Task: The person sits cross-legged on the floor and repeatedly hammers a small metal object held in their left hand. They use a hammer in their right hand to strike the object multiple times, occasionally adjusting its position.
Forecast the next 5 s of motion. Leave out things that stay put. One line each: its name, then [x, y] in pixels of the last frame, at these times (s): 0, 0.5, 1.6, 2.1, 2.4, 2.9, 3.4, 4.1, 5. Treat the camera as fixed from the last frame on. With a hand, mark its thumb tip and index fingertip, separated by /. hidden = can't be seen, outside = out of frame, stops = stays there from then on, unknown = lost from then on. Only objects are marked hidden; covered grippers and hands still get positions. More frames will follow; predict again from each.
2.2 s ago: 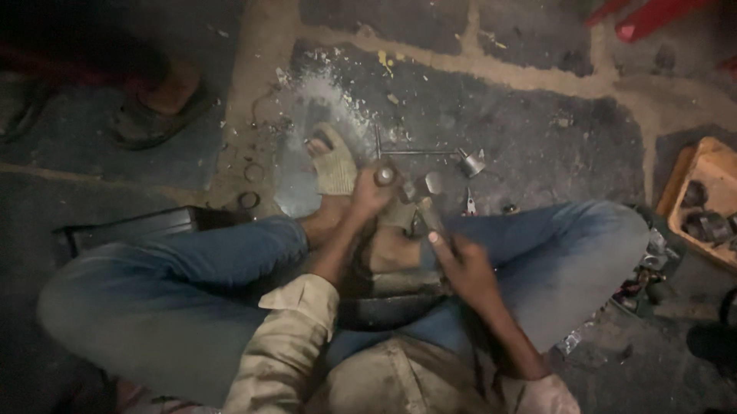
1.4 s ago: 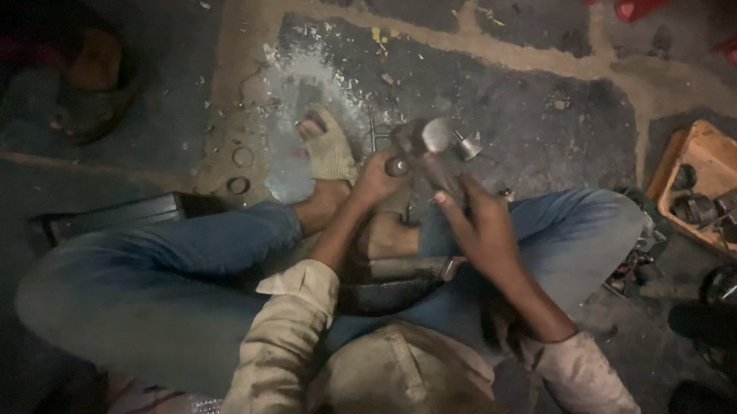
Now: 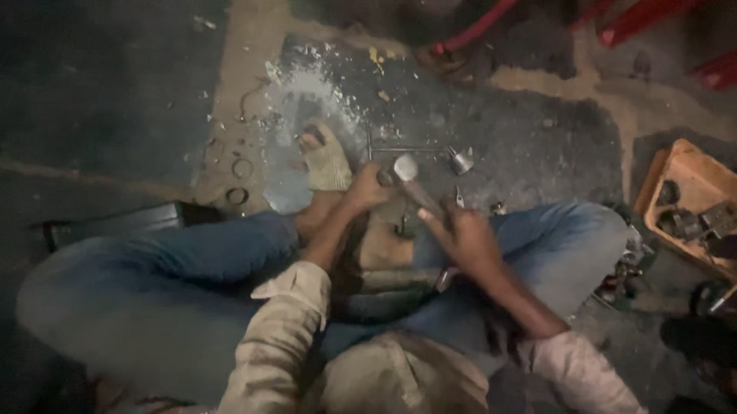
hammer with wooden handle: [426, 202] [430, 204] [407, 227] [494, 222] [453, 227] [426, 193] [445, 209] [450, 195] [463, 242]
cylindrical metal part with shaft: [386, 177] [402, 179] [380, 199] [361, 167] [369, 170] [393, 167] [364, 157] [387, 167] [429, 212]
left hand: [400, 186]/[394, 171] [409, 188]/[406, 171] [406, 212]/[404, 195] [385, 171]/[377, 170] [388, 170]/[380, 172] [403, 177]/[397, 166] [386, 160]/[384, 156] [404, 170]/[394, 155] [425, 218]/[423, 204]
right hand: [429, 217]/[441, 208] [430, 224]/[434, 219] [417, 245]/[427, 263] [504, 228]/[495, 248] [462, 235]/[458, 245] [432, 206]/[441, 202] [450, 217]/[456, 218] [449, 205]/[457, 217] [473, 234]/[458, 260]

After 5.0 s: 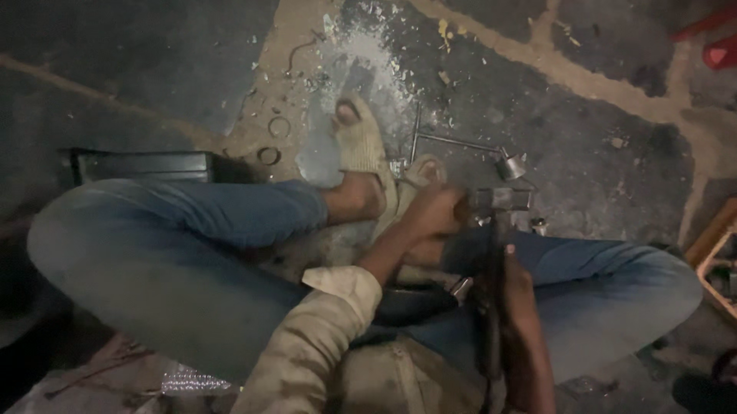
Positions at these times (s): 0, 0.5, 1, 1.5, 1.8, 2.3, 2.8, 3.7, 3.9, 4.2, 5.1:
hammer with wooden handle: [496, 253] [500, 256] [502, 261] [494, 261] [490, 261] [492, 262] [486, 255] [471, 260] [469, 262] [464, 261] [463, 257]
cylindrical metal part with shaft: [465, 212] [470, 229] [455, 243] [461, 231] [457, 223] [450, 210] [400, 157] [410, 138] [410, 155] [411, 162] [414, 170]
left hand: [460, 218]/[461, 202] [471, 234]/[462, 219] [436, 243]/[433, 233] [454, 239]/[458, 222] [460, 231]/[458, 213] [455, 219]/[451, 199] [422, 161]/[416, 163] [429, 144]/[430, 142] [429, 160]/[427, 155] [428, 168]/[424, 159] [432, 176]/[430, 171]
right hand: [511, 247]/[487, 270] [515, 252]/[484, 268] [518, 258]/[485, 274] [509, 257]/[482, 281] [504, 257]/[477, 277] [508, 257]/[479, 285] [501, 258]/[476, 276] [482, 264]/[472, 283] [479, 267]/[469, 283] [475, 265]/[464, 280] [472, 260]/[466, 277]

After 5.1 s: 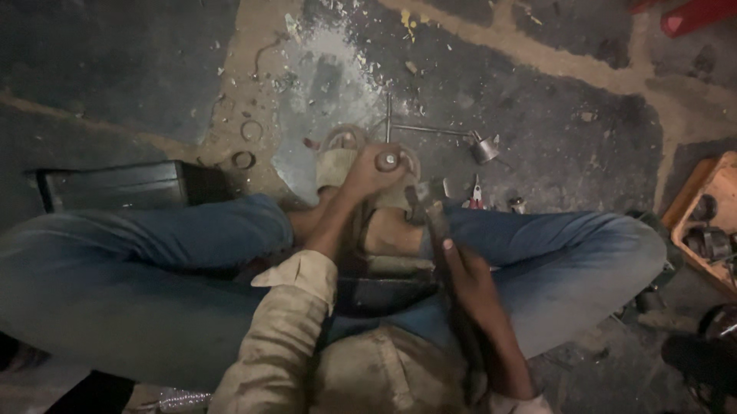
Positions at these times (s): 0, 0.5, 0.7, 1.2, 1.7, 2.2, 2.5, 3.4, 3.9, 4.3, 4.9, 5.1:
hammer with wooden handle: [441, 241] [440, 237] [439, 238] [539, 192] [466, 200] [459, 216] [453, 216] [464, 194] [435, 231] stops
cylindrical metal part with shaft: [387, 161] [386, 158] [389, 159] [408, 162] [399, 150] [383, 148] [385, 149] [392, 146] [370, 133] [375, 137] [384, 133] [385, 136]
left hand: [405, 166]/[403, 161] [406, 162]/[403, 161] [405, 164]/[403, 160] [420, 172]/[420, 154] [410, 160]/[404, 147] [400, 152]/[392, 152] [402, 152]/[393, 153] [410, 152]/[403, 146] [393, 136]/[388, 135] [397, 139]/[388, 139] [405, 142]/[386, 100] [409, 142]/[402, 117]
right hand: [449, 244]/[446, 261] [448, 241]/[440, 252] [448, 243]/[441, 258] [510, 207]/[516, 200] [466, 213]/[474, 206] [462, 226]/[459, 227] [460, 230]/[453, 231] [457, 212]/[465, 216] [439, 244]/[442, 255] stops

